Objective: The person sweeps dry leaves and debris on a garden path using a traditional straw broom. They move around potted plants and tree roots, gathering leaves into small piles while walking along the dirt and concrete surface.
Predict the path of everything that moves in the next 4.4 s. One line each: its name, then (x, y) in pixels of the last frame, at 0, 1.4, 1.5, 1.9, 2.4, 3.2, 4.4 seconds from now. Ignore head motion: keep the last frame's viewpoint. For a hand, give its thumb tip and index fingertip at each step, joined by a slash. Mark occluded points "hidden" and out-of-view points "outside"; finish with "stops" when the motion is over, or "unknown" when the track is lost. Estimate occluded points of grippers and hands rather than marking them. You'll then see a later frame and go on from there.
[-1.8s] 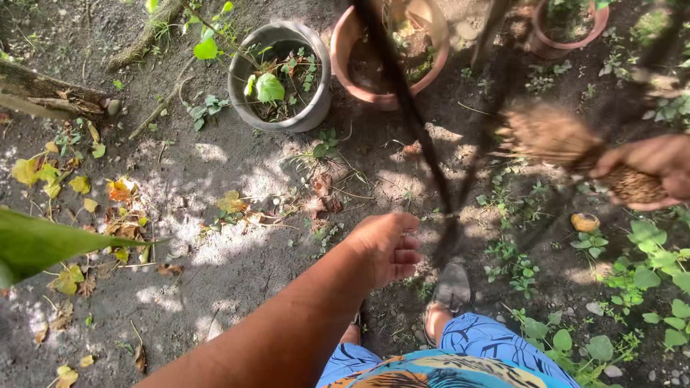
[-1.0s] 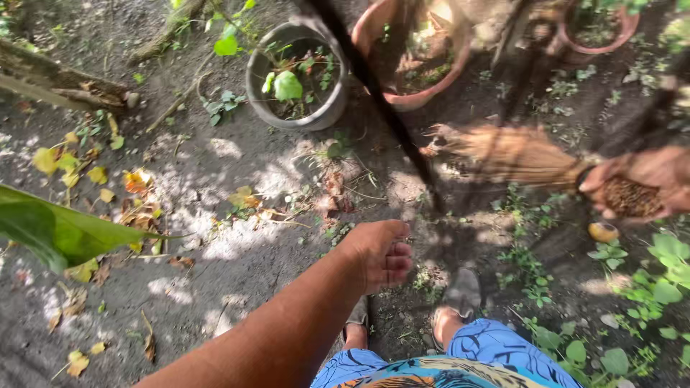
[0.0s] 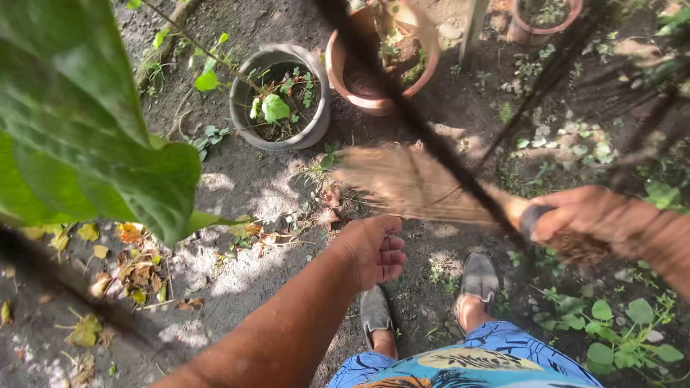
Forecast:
straw hand broom: (464, 196) (407, 203) (398, 181) (328, 220) (411, 232) (352, 254) (175, 268)
left hand: (397, 224)/(399, 230) (355, 244)/(353, 250) (347, 250)/(351, 255) (317, 273)/(321, 279) (332, 283)/(333, 289) (354, 243)/(378, 253) (199, 251)/(214, 253)
right hand: (529, 235)/(526, 239) (478, 238)/(472, 220) (463, 215)/(459, 199) (377, 252)/(373, 230) (427, 284)/(434, 274) (405, 259)/(418, 260) (277, 275)/(292, 271)

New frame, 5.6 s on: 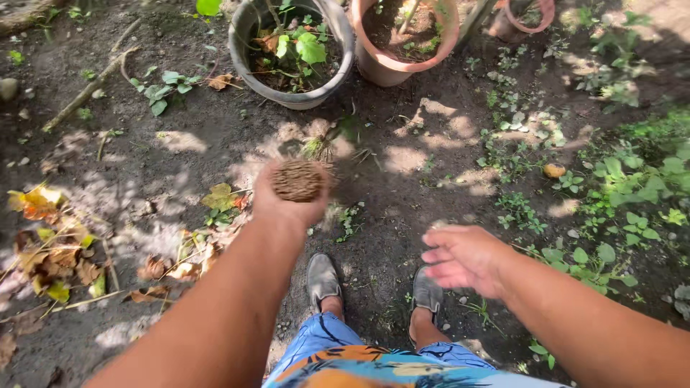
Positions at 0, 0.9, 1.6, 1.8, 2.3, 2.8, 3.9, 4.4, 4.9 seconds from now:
straw hand broom: (300, 180) (357, 180) (347, 188) (305, 210) (257, 197) (210, 221) (178, 283) (272, 249) (148, 290)
left hand: (272, 169)/(291, 159) (353, 152)/(365, 156) (354, 176)/(366, 185) (296, 190)/(308, 191) (243, 186)/(257, 189) (232, 204)/(243, 203) (158, 269)/(182, 257) (255, 235)/(282, 248) (166, 266)/(177, 277)
right hand: (429, 239)/(426, 236) (445, 238)/(440, 239) (439, 240)/(436, 236) (437, 238)/(433, 235) (411, 235)/(407, 232) (398, 233)/(396, 230) (378, 241)/(376, 238) (388, 261)/(383, 259) (243, 278)/(252, 278)

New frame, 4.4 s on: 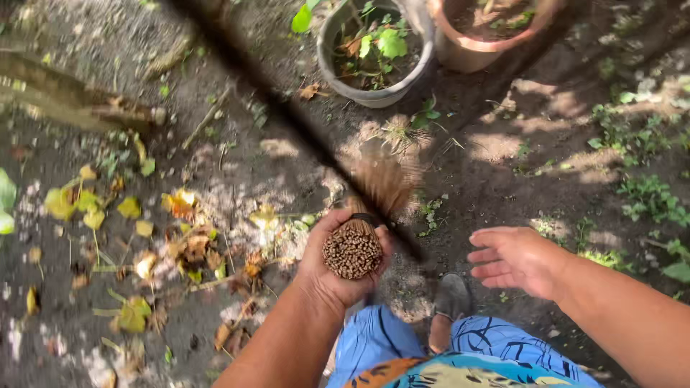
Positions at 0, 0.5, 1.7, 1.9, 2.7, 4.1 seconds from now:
straw hand broom: (363, 221) (264, 258) (379, 367) (317, 361) (193, 375) outside
left hand: (348, 208)/(371, 220) (277, 239)/(285, 249) (377, 372)/(377, 384) (307, 344)/(318, 359) (169, 364)/(191, 360) outside
right hand: (478, 238)/(473, 239) (338, 251)/(344, 255) (406, 378)/(365, 373) (374, 376)/(360, 378) outside outside

